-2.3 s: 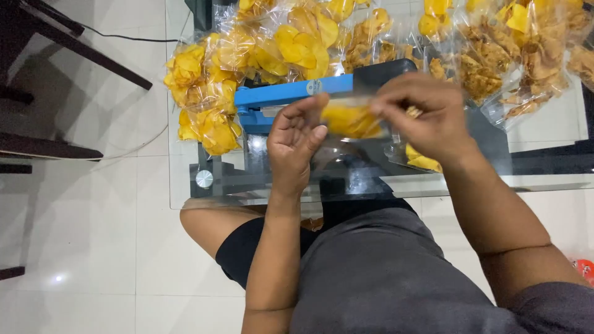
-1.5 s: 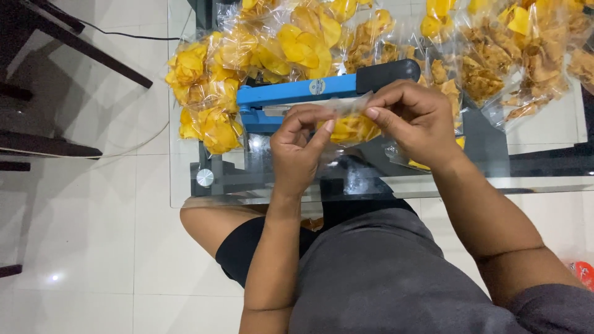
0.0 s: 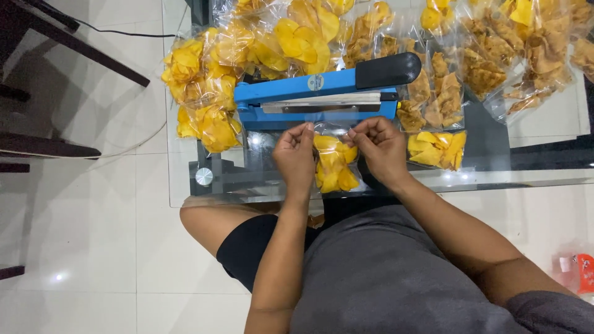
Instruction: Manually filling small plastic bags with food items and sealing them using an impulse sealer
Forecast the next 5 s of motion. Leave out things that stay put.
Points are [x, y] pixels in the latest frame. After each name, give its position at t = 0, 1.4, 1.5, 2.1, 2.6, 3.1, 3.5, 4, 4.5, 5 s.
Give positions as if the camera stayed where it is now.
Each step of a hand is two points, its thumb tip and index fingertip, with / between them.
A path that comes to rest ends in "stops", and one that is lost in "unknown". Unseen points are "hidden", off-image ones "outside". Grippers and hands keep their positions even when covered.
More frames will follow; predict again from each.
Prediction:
clear bag of yellow chips: [335, 162] [327, 137] [327, 136] stops
left hand: [311, 127]/[309, 126] [330, 148]/[306, 112] [329, 146]/[306, 110] [328, 144]/[307, 109] [327, 141]/[307, 109] [328, 140]/[308, 110] [327, 140]/[306, 111] [326, 139]/[303, 113] [323, 139]/[302, 116] [320, 134]/[307, 113]
right hand: [350, 132]/[355, 127] [347, 109]/[341, 101] [346, 110]/[342, 101] [356, 33]/[364, 32] [345, 49]/[353, 47] [345, 57]/[356, 51] [346, 67]/[354, 67] [342, 70]/[338, 64] [340, 75]/[336, 63] [333, 98]/[334, 60]

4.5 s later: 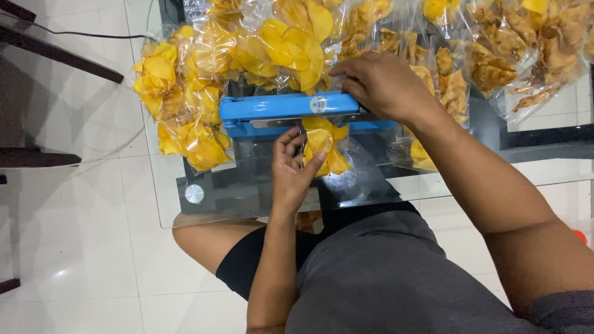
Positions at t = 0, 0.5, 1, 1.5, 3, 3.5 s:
clear bag of yellow chips: [325, 146] [327, 145] [326, 141] [327, 147] [337, 180] [336, 183]
left hand: [322, 156]/[297, 129] [320, 152]/[303, 125] [317, 153]/[299, 124] [321, 163]/[303, 131] [328, 171]/[320, 162] [330, 174]/[323, 166]
right hand: [339, 84]/[333, 69] [332, 112]/[331, 67] [329, 105]/[329, 58] [328, 101]/[328, 61] [335, 164]/[332, 158] [339, 166]/[334, 164]

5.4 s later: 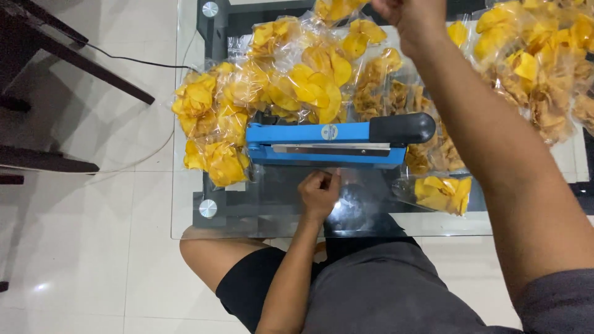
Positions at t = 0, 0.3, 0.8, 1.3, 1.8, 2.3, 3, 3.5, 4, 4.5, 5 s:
clear bag of yellow chips: [339, 7] [343, 21] [346, 26] stops
small clear bag of yellow chips: [385, 63] [385, 63] [385, 63] [385, 63] [385, 63] [397, 62] [416, 59] [411, 63] [410, 60] [434, 74] [490, 107]
clear bag of brown crisps: [369, 96] [369, 96] [369, 96] [369, 96] [366, 101] [380, 99] [407, 95] [387, 95] stops
left hand: [339, 173]/[331, 186] [339, 173]/[332, 185] [338, 173]/[331, 186] [342, 173]/[333, 187] [342, 173]/[333, 186] [342, 173]/[333, 185] [342, 173]/[333, 186] [343, 175]/[335, 184] [341, 174]/[333, 184] [342, 174]/[333, 186] [348, 175]/[347, 182]
right hand: outside [371, 33]/[368, 37] [380, 35]/[375, 46] [395, 88]/[379, 72] [360, 117]/[351, 101] [372, 115]/[375, 104] [413, 75]/[415, 59] [401, 61]/[435, 48] [411, 50]/[423, 51] [507, 13]/[507, 15] [484, 133]/[475, 107]

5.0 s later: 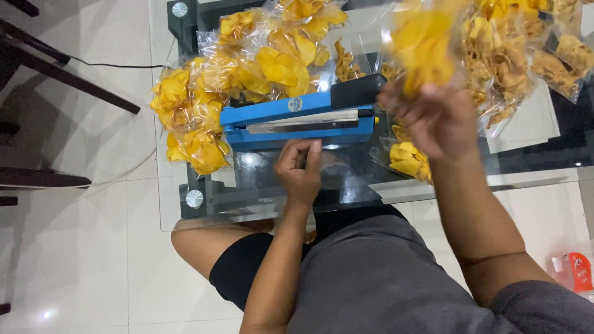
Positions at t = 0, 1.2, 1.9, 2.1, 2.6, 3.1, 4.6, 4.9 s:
small clear bag of yellow chips: [422, 45] [339, 136] [341, 149] [329, 150] [324, 145] [334, 153] [316, 178] [315, 161]
left hand: [317, 140]/[318, 148] [346, 149]/[326, 125] [332, 166]/[319, 132] [305, 149]/[307, 134] [288, 142]/[295, 133] [331, 161]/[316, 131] [288, 153]/[302, 154] [310, 162]/[305, 154]
right hand: [427, 74]/[416, 52] [357, 109]/[357, 104] [356, 109]/[357, 102] [354, 105]/[356, 98] [356, 110]/[360, 82] [348, 135]/[341, 128] [331, 151]/[325, 142] [329, 133]/[326, 124]

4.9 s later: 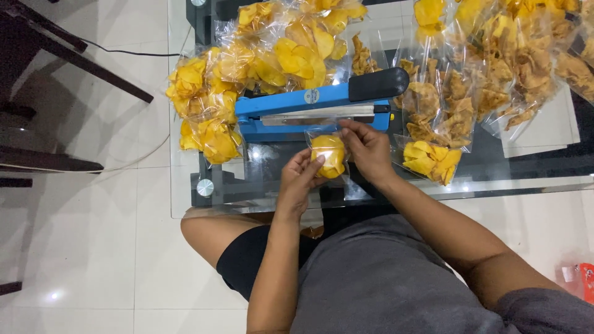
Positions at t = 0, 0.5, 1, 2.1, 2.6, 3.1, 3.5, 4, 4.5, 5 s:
small clear bag of yellow chips: [328, 156] [327, 159] [324, 160] [321, 162] [258, 177] stops
clear bag of large yellow chips: [301, 61] [301, 61] [301, 61] [308, 53] [318, 39] [315, 70] [311, 124] [315, 162] [323, 183] [328, 172]
left hand: [323, 157]/[318, 149] [322, 160]/[318, 151] [317, 163]/[315, 151] [315, 171]/[310, 154] [255, 180]/[251, 168] [276, 104]/[253, 78] [303, 104]/[302, 97] [301, 127]/[302, 117] [321, 147]/[320, 148] [319, 140]/[314, 134]
right hand: [343, 129]/[340, 120] [354, 120]/[350, 117] [366, 50]/[361, 13] [317, 59]/[311, 32] [332, 14]/[332, 19] unknown

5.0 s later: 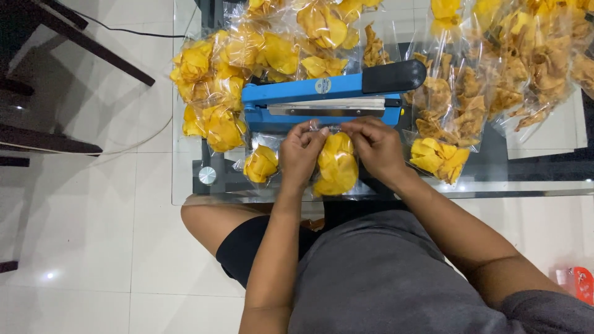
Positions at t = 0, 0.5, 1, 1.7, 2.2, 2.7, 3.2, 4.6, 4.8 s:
clear bag of large yellow chips: [336, 164] [330, 142] [329, 139] [331, 137] stops
right hand: [352, 129]/[342, 123] [348, 114]/[344, 103] [362, 52]/[367, 43] [346, 68]/[344, 65] [344, 73]/[338, 66] [335, 80]/[332, 70] [336, 81]/[332, 66] [323, 80]/[328, 56] [323, 79]/[328, 56]

